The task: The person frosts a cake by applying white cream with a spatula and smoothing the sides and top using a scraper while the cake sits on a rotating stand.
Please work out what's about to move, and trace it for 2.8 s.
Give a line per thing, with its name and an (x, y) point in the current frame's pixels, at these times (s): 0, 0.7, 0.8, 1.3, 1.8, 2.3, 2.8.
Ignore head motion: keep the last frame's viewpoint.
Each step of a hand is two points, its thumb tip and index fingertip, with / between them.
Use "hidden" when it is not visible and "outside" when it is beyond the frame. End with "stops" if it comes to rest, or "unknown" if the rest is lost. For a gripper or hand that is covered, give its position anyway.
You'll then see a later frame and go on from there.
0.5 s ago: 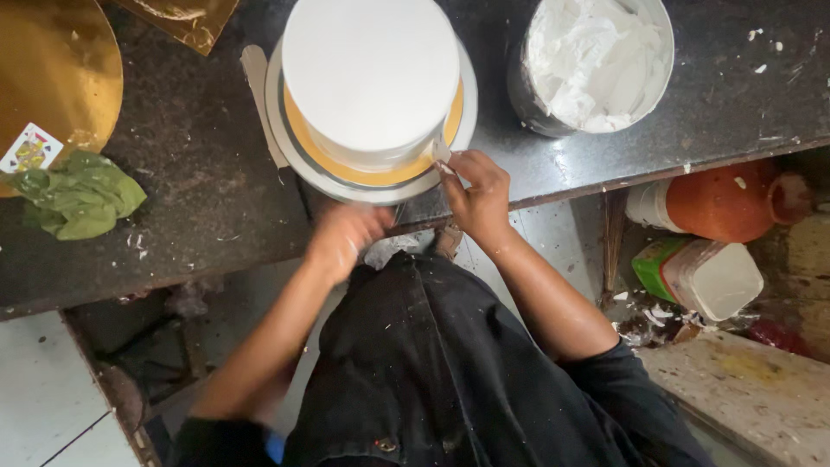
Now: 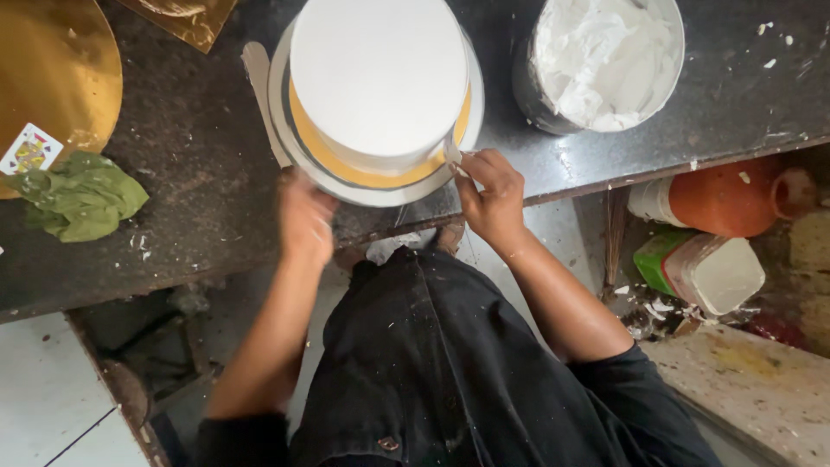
playing card scraper: (453, 153) (445, 158) (439, 161) (447, 156) (452, 197) (591, 135) (506, 108)
left hand: (315, 176)/(328, 175) (275, 176)/(277, 166) (364, 215)/(375, 214) (273, 171)/(284, 160) (295, 166)/(309, 162) (346, 199)/(346, 196) (265, 104)/(272, 99)
right hand: (458, 172)/(455, 158) (457, 186)/(451, 169) (453, 186)/(446, 169) (458, 187)/(453, 167) (467, 211)/(467, 203) (590, 160)/(587, 138) (518, 124)/(527, 132)

